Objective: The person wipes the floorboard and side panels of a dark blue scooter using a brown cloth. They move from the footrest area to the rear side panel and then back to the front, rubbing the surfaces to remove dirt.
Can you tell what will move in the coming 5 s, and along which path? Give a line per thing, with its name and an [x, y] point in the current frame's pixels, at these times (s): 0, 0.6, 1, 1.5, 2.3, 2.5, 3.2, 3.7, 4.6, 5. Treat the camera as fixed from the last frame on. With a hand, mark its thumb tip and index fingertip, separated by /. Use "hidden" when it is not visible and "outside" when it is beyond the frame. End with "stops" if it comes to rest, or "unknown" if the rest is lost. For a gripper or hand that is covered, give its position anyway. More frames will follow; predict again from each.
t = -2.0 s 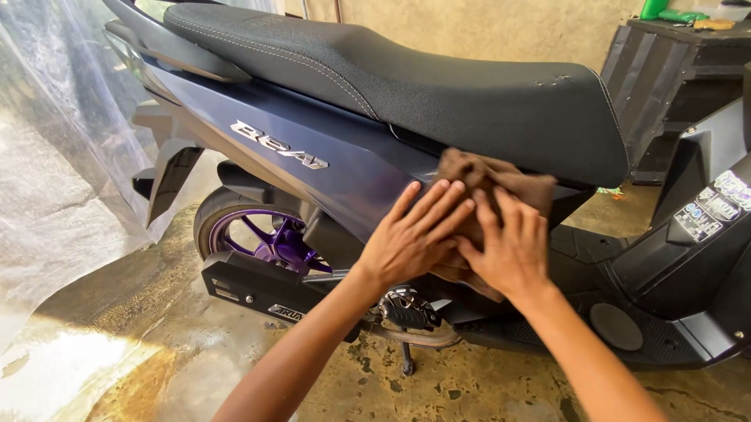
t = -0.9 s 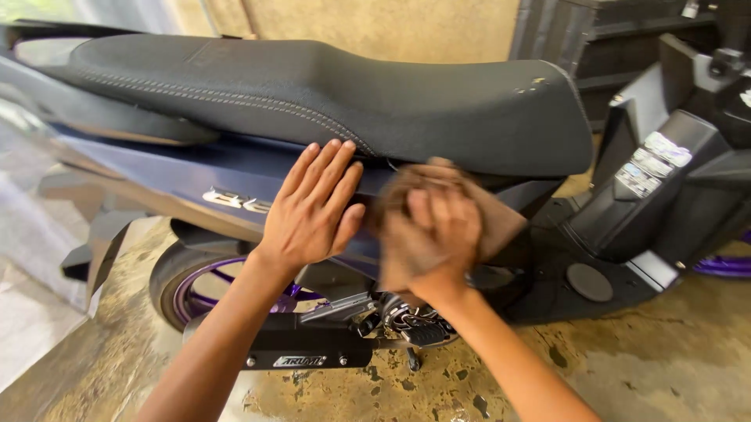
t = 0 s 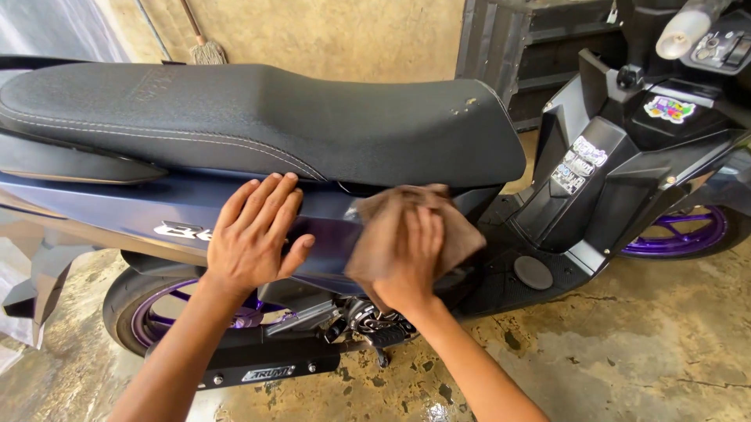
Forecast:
brown cloth: [413, 238] [394, 245] [341, 238] [242, 235] [316, 237] [265, 237] [208, 231] [394, 238] [227, 233] [324, 233]
left hand: [315, 238]/[301, 193] [307, 263]/[299, 208] [287, 270]/[282, 226] [275, 310]/[252, 261] [366, 280]/[360, 228] [301, 262]/[287, 213] [241, 246]/[220, 200] [422, 269]/[425, 229] [265, 246]/[254, 193] [337, 256]/[316, 197]
right hand: [384, 247]/[405, 205] [362, 258]/[364, 238] [293, 281]/[285, 241] [218, 258]/[191, 232] [335, 268]/[330, 213] [284, 275]/[270, 218] [262, 254]/[243, 203] [424, 267]/[433, 219] [274, 253]/[257, 200] [353, 254]/[350, 201]

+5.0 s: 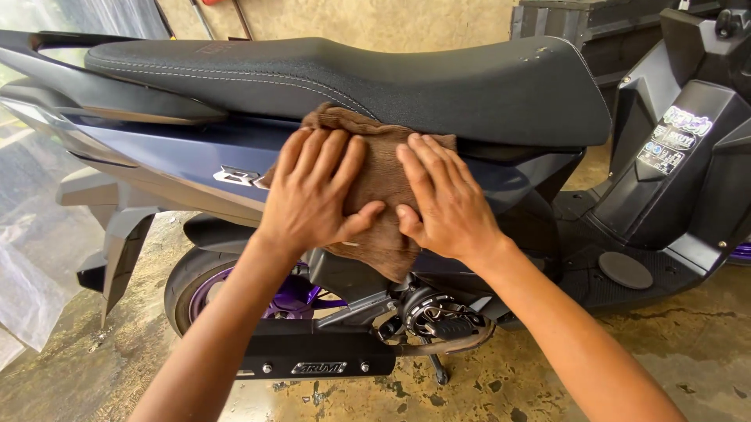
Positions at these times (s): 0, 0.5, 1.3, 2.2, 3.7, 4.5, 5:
brown cloth: [370, 182] [474, 198] [541, 200] [212, 165] [449, 213] [532, 255] [490, 235]
left hand: [383, 205]/[362, 141] [505, 213]/[490, 158] [553, 211]/[548, 172] [230, 219]/[188, 159] [449, 243]/[470, 199] [515, 280]/[538, 245] [450, 263]/[470, 231]
right hand: [400, 208]/[398, 147] [507, 216]/[509, 165] [554, 196]/[560, 167] [192, 237]/[177, 173] [434, 256]/[463, 217] [503, 280]/[528, 240] [443, 272]/[471, 229]

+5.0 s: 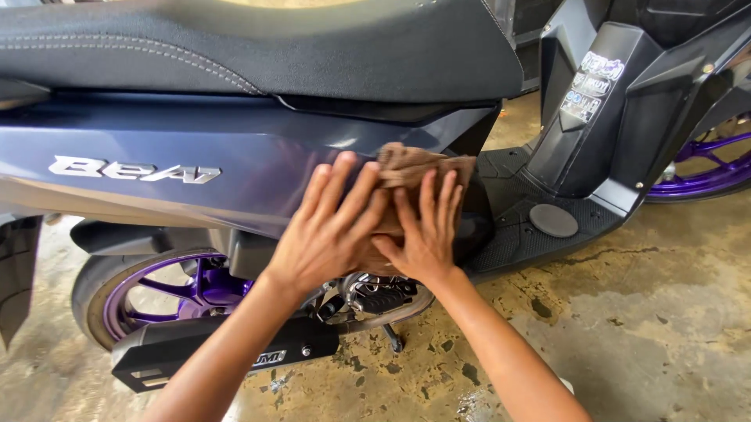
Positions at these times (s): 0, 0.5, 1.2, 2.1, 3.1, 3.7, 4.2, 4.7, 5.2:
brown cloth: [417, 193] [428, 217] [478, 206] [465, 206] [456, 227] [438, 251] [434, 183] [447, 175] [469, 216]
left hand: [368, 228]/[384, 192] [371, 290]/[384, 267] [393, 292]/[409, 277] [433, 294]/[434, 273] [455, 243]/[452, 219] [425, 232]/[430, 212] [419, 230]/[424, 211] [457, 213]/[449, 182] [508, 219]/[495, 209]
right hand: [373, 238]/[395, 190] [401, 244]/[437, 187] [475, 199]/[482, 177] [456, 225]/[467, 183] [437, 271]/[445, 219] [412, 310]/[395, 289] [418, 214]/[439, 165] [443, 218]/[437, 186] [486, 244]/[476, 221]

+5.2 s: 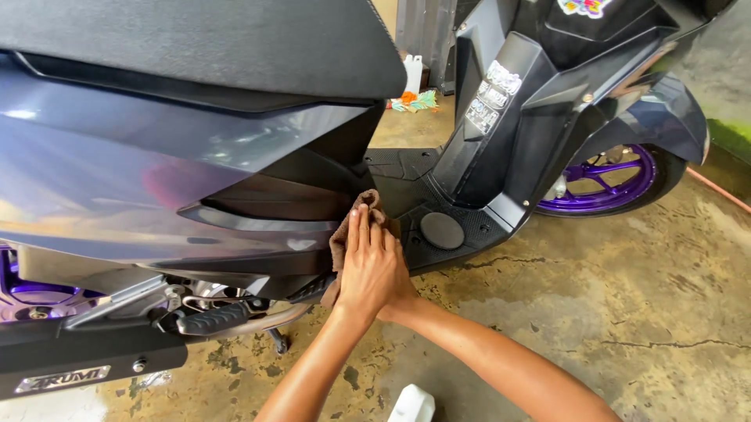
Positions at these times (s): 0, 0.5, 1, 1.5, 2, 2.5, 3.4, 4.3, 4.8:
brown cloth: [356, 234] [415, 244] [458, 258] [485, 254] [475, 245] [470, 221] [453, 178] [510, 224] [517, 240]
round black applicator pad: [441, 230] [441, 230] [441, 230] [448, 202] hidden hidden hidden [411, 227] [444, 232]
left hand: [396, 241]/[385, 229] [476, 249]/[471, 230] [483, 233]/[466, 224] [456, 210]/[455, 208] [441, 224]/[423, 217] [447, 231]/[422, 214] [438, 237]/[417, 215] [444, 232]/[436, 222] [470, 251]/[461, 240]
right hand: [369, 268]/[365, 240] [423, 281]/[415, 263] [478, 279]/[468, 261] [486, 269]/[476, 248] [475, 261]/[465, 239] [475, 228]/[467, 205] [447, 195]/[448, 170] [508, 234]/[491, 231] [513, 263]/[499, 235]

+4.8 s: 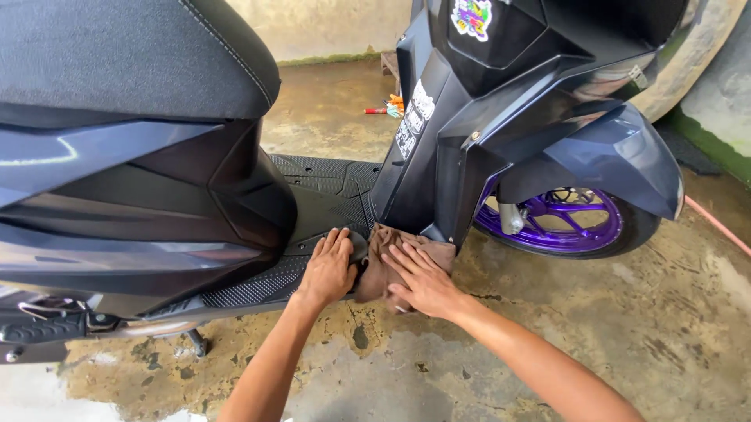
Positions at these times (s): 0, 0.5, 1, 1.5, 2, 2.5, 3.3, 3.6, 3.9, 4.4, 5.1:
brown cloth: [402, 265] [451, 223] [507, 117] [587, 90] [530, 107] [499, 124] [635, 91] [532, 139] [655, 66] [612, 92] [658, 36]
round black applicator pad: [350, 245] [351, 244] [406, 207] [459, 154] [461, 146] [483, 130] [524, 101] [528, 102] [533, 104] [528, 100] [507, 94]
left hand: [354, 268]/[348, 256] [358, 267]/[350, 254] [401, 204]/[398, 192] [462, 165]/[446, 136] [460, 153]/[461, 124] [440, 148]/[448, 120] [510, 96]/[520, 85] [525, 83]/[529, 86] [525, 89]/[528, 89] [519, 96]/[521, 93] [497, 107]/[491, 95]
right hand: [392, 289]/[384, 257] [451, 243]/[436, 221] [457, 150]/[501, 102] [565, 93]/[615, 77] [498, 126]/[535, 84] [473, 144]/[510, 102] [613, 84]/[650, 85] [501, 172]/[507, 125] [615, 60]/[690, 31] [571, 107]/[624, 60] unknown

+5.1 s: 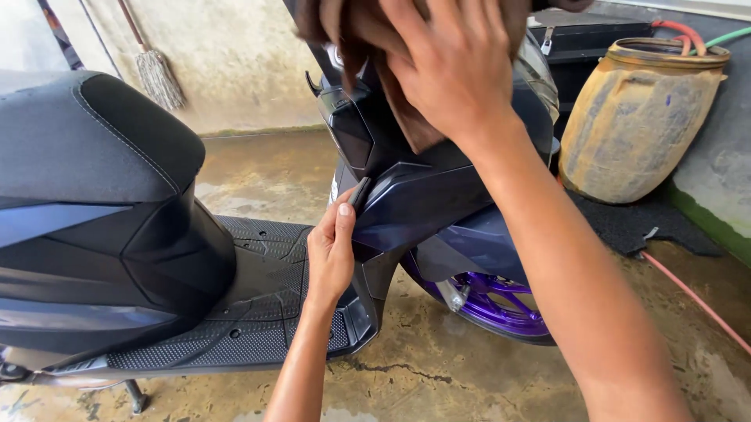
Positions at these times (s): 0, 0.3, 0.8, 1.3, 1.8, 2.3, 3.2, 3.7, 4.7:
brown cloth: [521, 141] [531, 116] [504, 189] [528, 174] [388, 243] [487, 167] [405, 227] [455, 167] [416, 185]
round black applicator pad: [358, 195] [358, 198] [367, 202] [369, 204] [348, 208] [344, 211] [343, 224] [369, 208] hidden
left hand: [347, 207]/[360, 189] [343, 209]/[359, 189] [355, 208]/[368, 187] [359, 215]/[370, 196] [335, 220]/[353, 215] [335, 218]/[346, 224] [335, 228]/[342, 197] [373, 219]/[367, 184] [347, 255]/[353, 265]

